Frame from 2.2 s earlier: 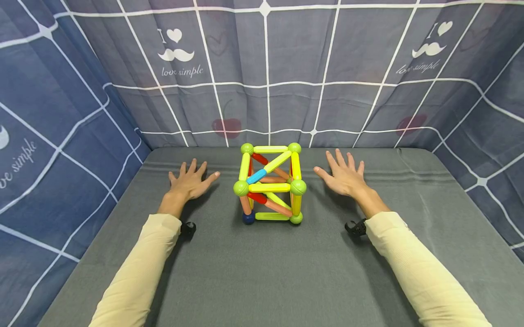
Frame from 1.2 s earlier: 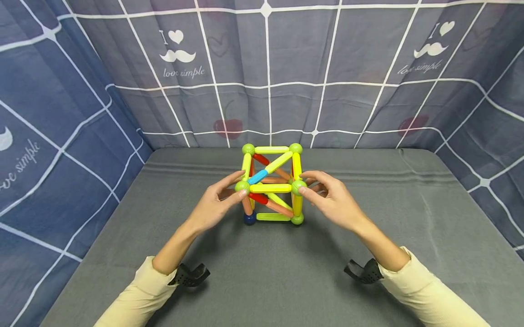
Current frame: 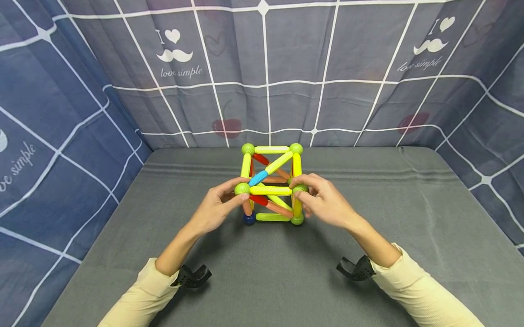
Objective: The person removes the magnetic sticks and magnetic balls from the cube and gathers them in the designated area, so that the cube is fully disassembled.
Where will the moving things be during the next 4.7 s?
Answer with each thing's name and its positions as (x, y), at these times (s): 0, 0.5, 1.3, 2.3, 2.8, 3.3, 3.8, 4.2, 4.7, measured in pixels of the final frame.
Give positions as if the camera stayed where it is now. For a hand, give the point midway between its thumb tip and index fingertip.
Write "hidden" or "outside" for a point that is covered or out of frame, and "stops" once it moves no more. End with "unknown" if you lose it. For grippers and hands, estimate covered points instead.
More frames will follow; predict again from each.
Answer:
green magnetic ball: (300, 190) (311, 191) (311, 194) (332, 172) (330, 178) stops
right hand: (292, 192) (301, 192) (301, 195) (329, 171) (329, 175) (330, 176) (329, 174) (309, 195) (298, 208)

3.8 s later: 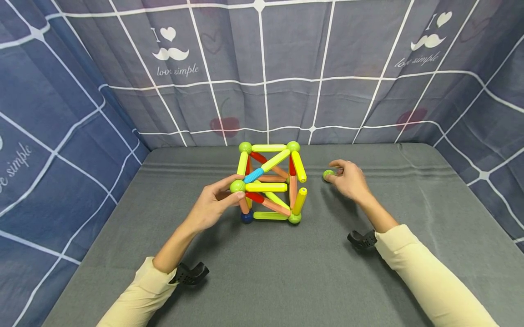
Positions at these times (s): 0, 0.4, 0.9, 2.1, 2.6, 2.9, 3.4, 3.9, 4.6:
long yellow magnetic stick: (300, 201) (300, 201) (300, 203) (305, 209) (321, 212) (331, 213) (336, 221) (337, 237) (336, 236)
right hand: (327, 172) (307, 193) (296, 206) (299, 210) (316, 208) (325, 205) (331, 212) (329, 227) (329, 211)

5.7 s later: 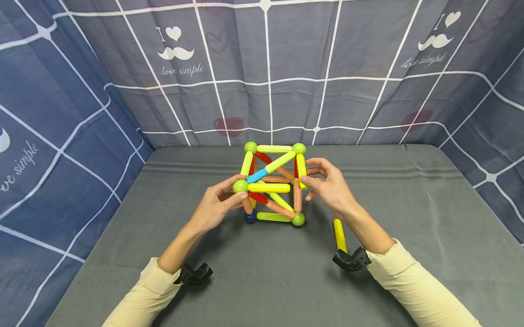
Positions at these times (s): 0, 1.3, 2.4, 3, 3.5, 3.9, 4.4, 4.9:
long yellow magnetic stick: (302, 171) (313, 194) (353, 239) (355, 238) (352, 238) (352, 244) stops
right hand: (302, 171) (310, 188) (346, 228) (347, 229) (346, 229) (347, 228) (322, 209) (280, 187)

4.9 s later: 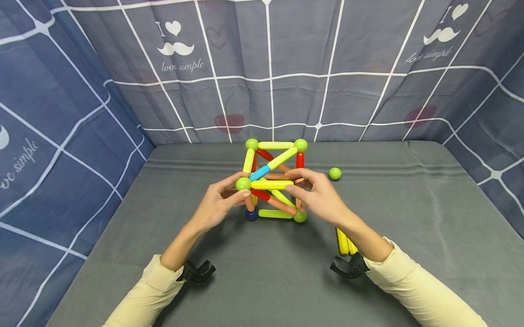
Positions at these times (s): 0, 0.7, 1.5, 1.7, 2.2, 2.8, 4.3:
long yellow magnetic stick: (273, 184) (274, 189) (302, 198) (307, 202) (320, 209) (336, 222) (368, 239)
right hand: (282, 185) (283, 194) (313, 192) (317, 197) (326, 201) (334, 209) (358, 223)

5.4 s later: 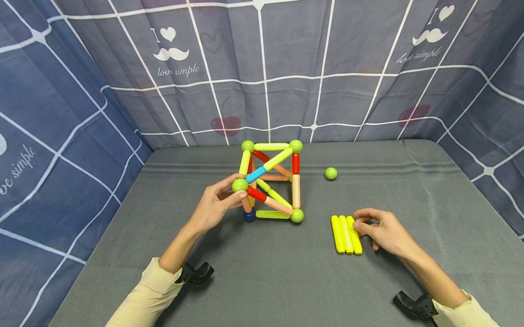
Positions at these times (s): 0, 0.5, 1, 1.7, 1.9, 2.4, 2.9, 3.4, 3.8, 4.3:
long yellow magnetic stick: (355, 235) (346, 223) stops
short blue magnetic stick: (255, 174) (255, 174) (255, 174) (256, 175) (257, 176) (258, 178) (260, 181) (260, 180) (261, 182) (265, 179)
right hand: (354, 222) (342, 210) (280, 192) (252, 175) (253, 176) (256, 179) (260, 182) (261, 179) (260, 184) (265, 182)

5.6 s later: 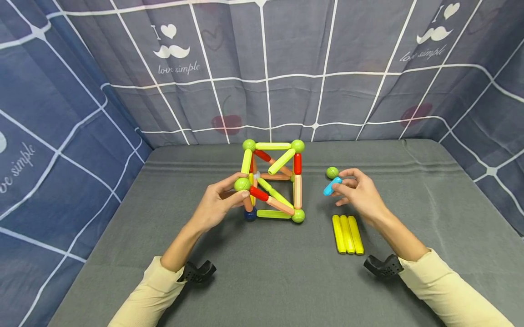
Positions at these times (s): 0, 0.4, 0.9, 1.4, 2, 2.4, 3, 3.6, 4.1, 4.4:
long light green magnetic stick: (282, 161) (282, 161) (282, 161) (282, 161) (282, 161) (282, 161) (283, 163) (288, 166) (293, 169) (294, 170)
right hand: (333, 180) (335, 186) (334, 191) (334, 192) (335, 182) (301, 170) (275, 164) (281, 167) (288, 172) (288, 173)

